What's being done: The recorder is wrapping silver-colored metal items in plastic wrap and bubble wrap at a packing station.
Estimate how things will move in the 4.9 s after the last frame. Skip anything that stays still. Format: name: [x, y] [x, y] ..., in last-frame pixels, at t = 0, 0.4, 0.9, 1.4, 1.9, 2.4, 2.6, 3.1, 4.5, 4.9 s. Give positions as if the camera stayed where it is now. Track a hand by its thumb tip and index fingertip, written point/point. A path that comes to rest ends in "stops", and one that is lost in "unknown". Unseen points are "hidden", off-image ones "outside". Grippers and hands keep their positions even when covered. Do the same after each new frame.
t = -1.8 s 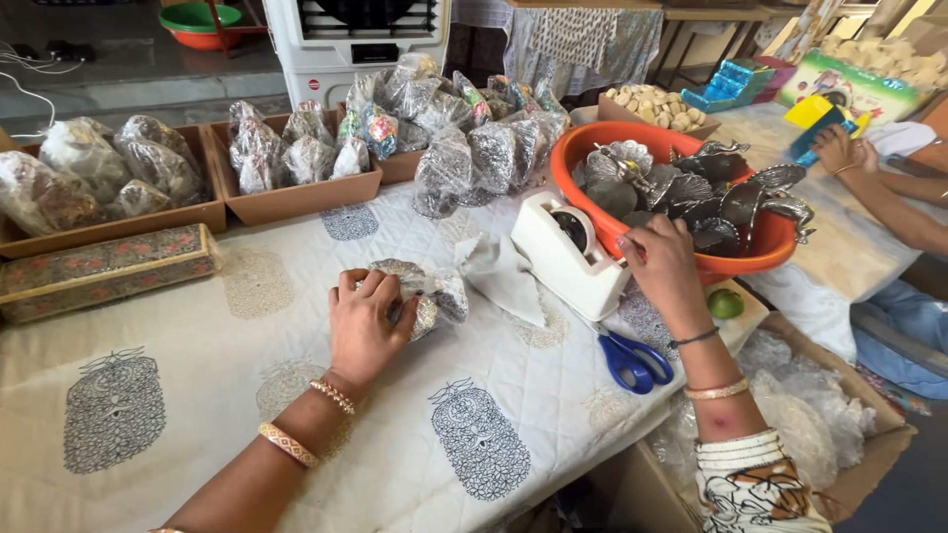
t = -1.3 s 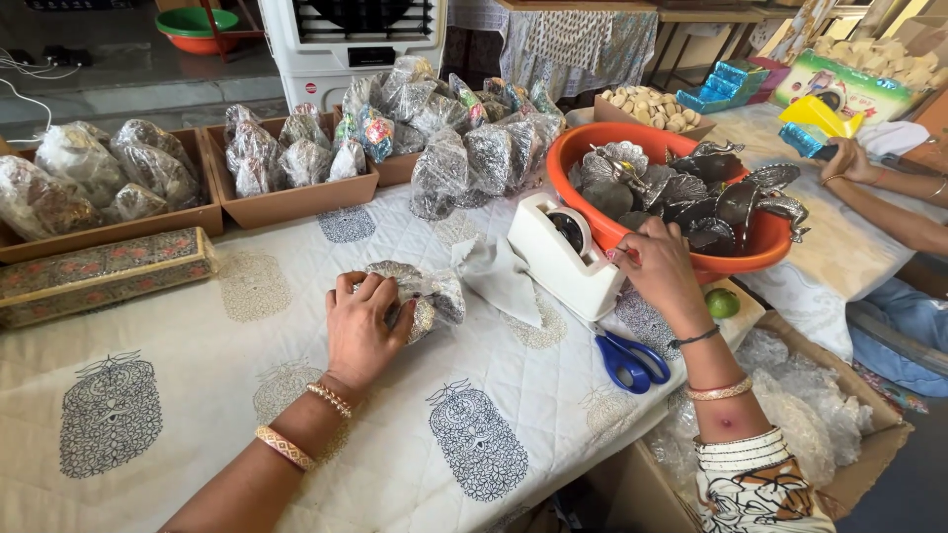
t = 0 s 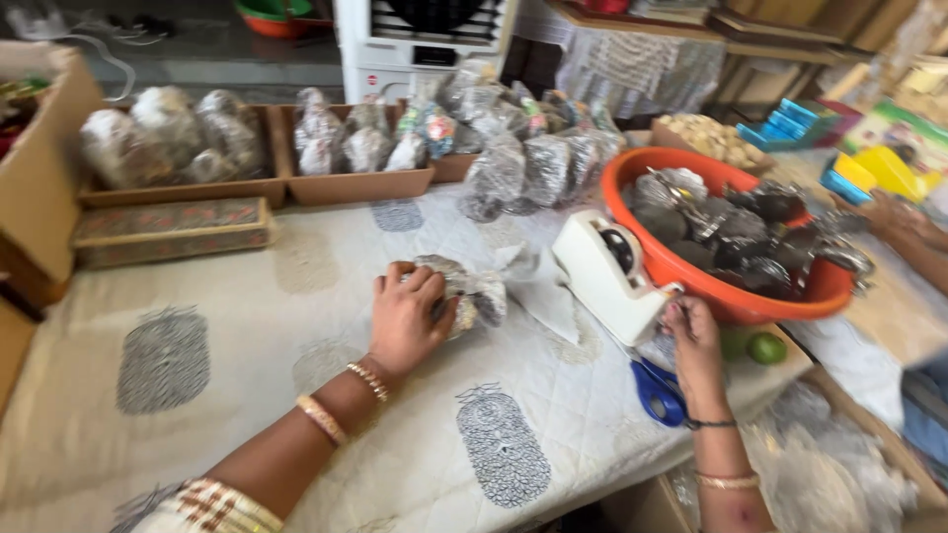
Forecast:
plastic-wrapped silver dish: [461, 296] [461, 293] [446, 290] [448, 292] [449, 291] [451, 289] [453, 286] [462, 294] [447, 331] [442, 332]
left hand: [454, 301]/[441, 295] [455, 302]/[443, 294] [447, 309]/[445, 293] [448, 306]/[446, 290] [449, 310]/[452, 276] [450, 309]/[445, 294] [451, 306]/[446, 291] [463, 307]/[453, 274] [448, 276]/[457, 247] [446, 277]/[446, 258]
right hand: [669, 310]/[666, 306] [627, 316]/[629, 312] [458, 290]/[466, 288] [460, 287]/[467, 279] [463, 291]/[463, 267] [470, 297]/[470, 275] [468, 302]/[474, 273] [487, 289]/[487, 270] [473, 276]/[479, 265] [467, 279]/[463, 257]

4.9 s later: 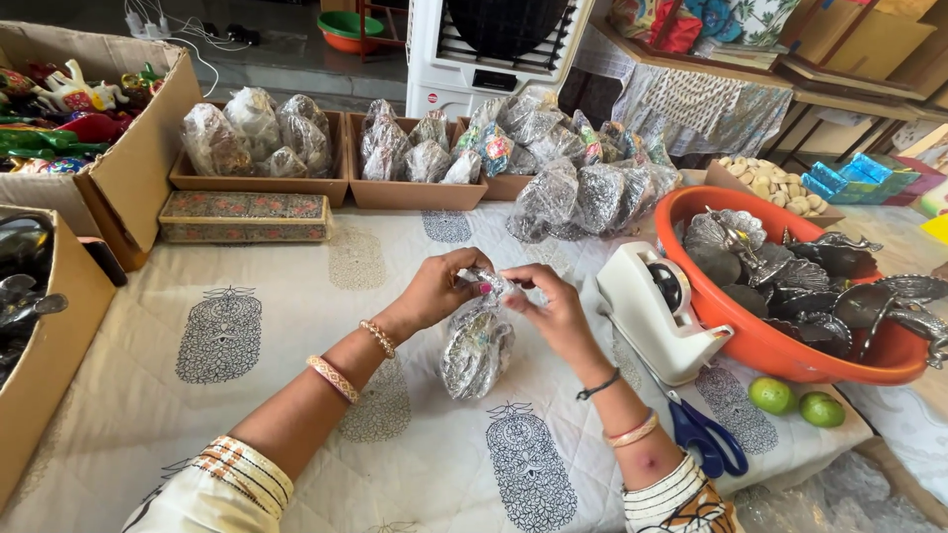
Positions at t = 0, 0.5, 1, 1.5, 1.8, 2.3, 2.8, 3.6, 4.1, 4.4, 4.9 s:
plastic-wrapped silver dish: [477, 345] [472, 346] [467, 343] [458, 359] [458, 363] [449, 363] [446, 366] [446, 368] [447, 368] [451, 367] [456, 363]
left hand: [487, 291]/[490, 273] [499, 285]/[498, 267] [487, 283]/[481, 269] [478, 298]/[486, 287] [472, 300]/[475, 290] [470, 311]/[468, 302] stops
right hand: [509, 296]/[507, 274] [510, 297]/[506, 276] [508, 300]/[505, 272] [501, 306]/[503, 295] [492, 317]/[489, 301] [489, 313]/[488, 298] [708, 302]/[707, 297] [718, 320]/[725, 320] [727, 357]/[737, 345] [714, 357]/[713, 356] [619, 357]/[623, 351]

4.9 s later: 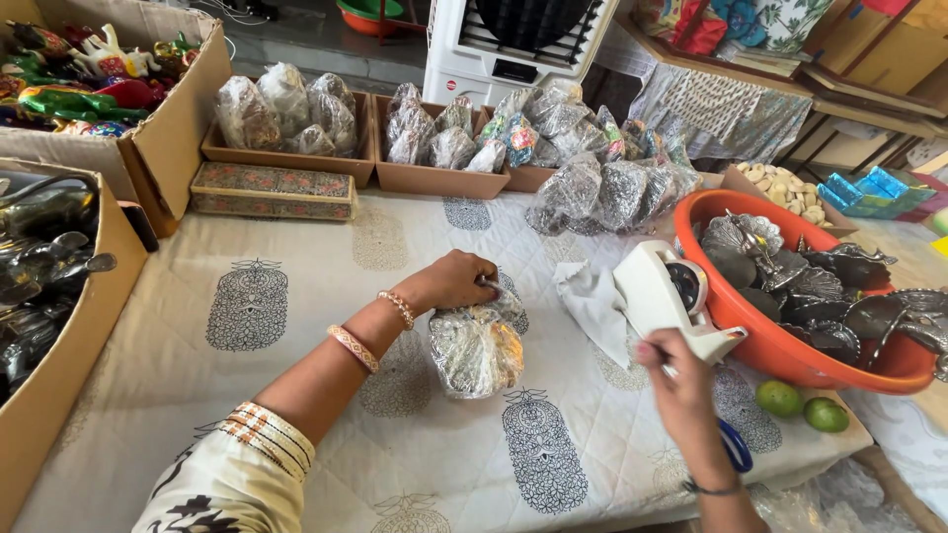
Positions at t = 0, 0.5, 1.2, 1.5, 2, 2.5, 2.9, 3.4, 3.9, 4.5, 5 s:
plastic-wrapped silver dish: [477, 346] [475, 347] [477, 350] [473, 346] [477, 343] [506, 291] [544, 254] [509, 243] [551, 200] [566, 201] [556, 200]
left hand: [497, 296]/[493, 285] [493, 297]/[492, 287] [492, 299]/[489, 293] [497, 304]/[487, 288] [489, 296]/[492, 280] [470, 236]/[485, 254] [550, 308]/[497, 234] [515, 274]/[485, 238] [550, 227]/[522, 192] [563, 239]/[527, 194] [547, 244]/[516, 188]
right hand: [639, 349]/[643, 345] [499, 305]/[505, 305] [497, 308]/[511, 285] [502, 303]/[510, 289] [503, 302]/[515, 292] [516, 296]/[506, 285] [538, 282]/[532, 274] [533, 282]/[516, 289] [606, 261]/[594, 255] [602, 260]/[589, 254] [602, 259]/[585, 255]

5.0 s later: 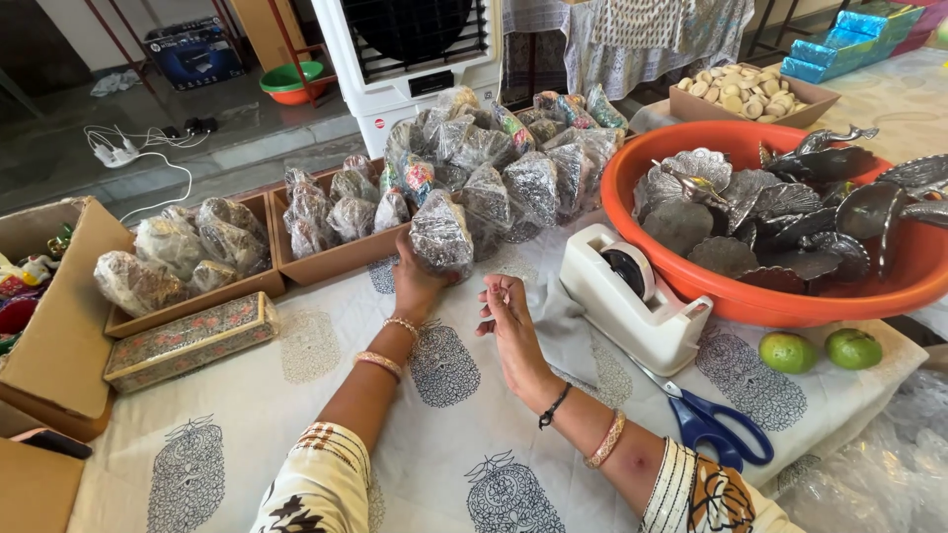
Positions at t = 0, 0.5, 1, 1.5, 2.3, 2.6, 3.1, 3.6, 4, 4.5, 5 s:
plastic-wrapped silver dish: [441, 234] [443, 229] [443, 231] [423, 248] stops
clear bubble wrap sheet: hidden hidden hidden hidden hidden hidden [796, 523] outside outside [654, 528] [522, 396]
left hand: [462, 274]/[409, 230] [469, 279]/[398, 230] [467, 278]/[400, 239] [464, 304]/[416, 273] [446, 425]/[416, 368] [444, 434]/[420, 384] [442, 433]/[422, 385] [450, 453]/[448, 437] outside outside/[639, 496] [506, 480]/[479, 388]
right hand: [495, 289]/[484, 286] [493, 291]/[483, 286] [487, 293]/[480, 288] [485, 294]/[479, 288] [464, 348]/[467, 335] [647, 420]/[648, 431] outside/[716, 521] outside outside outside [554, 371]/[556, 348]

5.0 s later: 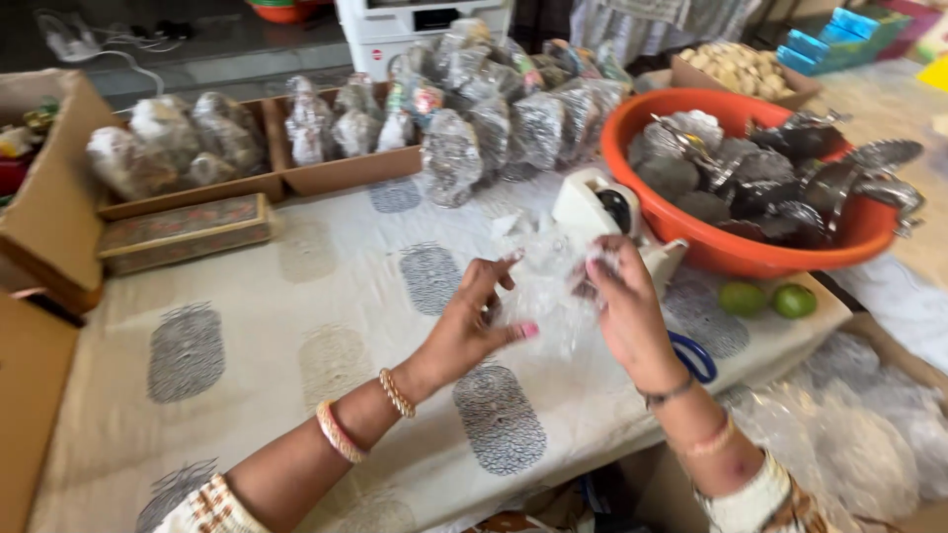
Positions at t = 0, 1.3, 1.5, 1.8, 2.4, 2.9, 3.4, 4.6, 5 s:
clear bubble wrap sheet: [551, 289] [451, 263] [448, 272] [461, 263] [461, 263] [462, 269] [450, 271] [428, 264] [465, 231]
left hand: [535, 344]/[523, 263] [402, 215]/[398, 191] [411, 224]/[407, 201] [417, 229]/[408, 209] [449, 254]/[434, 222] [420, 237]/[411, 235] [385, 237]/[377, 203] [468, 296]/[449, 244] [419, 285]/[425, 224]
right hand: [588, 265]/[593, 247] [478, 216]/[466, 217] [472, 248]/[472, 248] [490, 227]/[498, 222] [478, 228]/[480, 221] [504, 214]/[507, 220] [491, 257]/[497, 245] [491, 265]/[483, 224] [506, 215]/[502, 220]

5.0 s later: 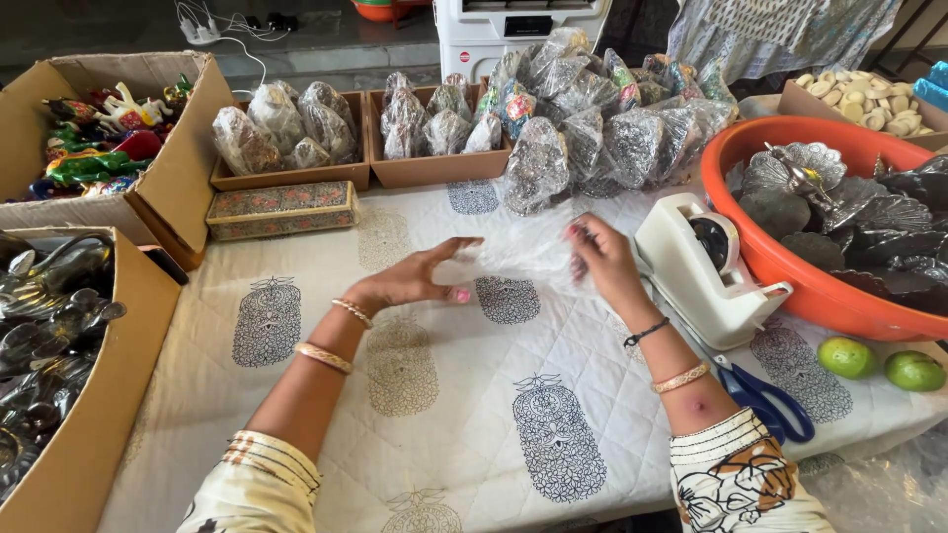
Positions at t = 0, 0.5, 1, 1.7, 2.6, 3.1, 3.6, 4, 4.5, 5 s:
clear bubble wrap sheet: [521, 252] [510, 257] [511, 286] [506, 283] [501, 285] [478, 281] [489, 280] stops
left hand: [472, 302]/[482, 241] [435, 238]/[442, 228] [464, 254]/[470, 243] [515, 318]/[508, 263] [515, 316]/[493, 255] [453, 271]/[430, 231] [505, 311]/[494, 260] [505, 311]/[496, 259] [499, 307]/[489, 259] [508, 300]/[503, 255]
right hand: [565, 239]/[559, 244] [593, 219]/[588, 228] [559, 250]/[573, 234] [578, 243]/[571, 240] [518, 288]/[513, 249] [523, 292]/[523, 248] [528, 294]/[521, 254] [607, 219]/[605, 206] [797, 253]/[789, 230] unknown

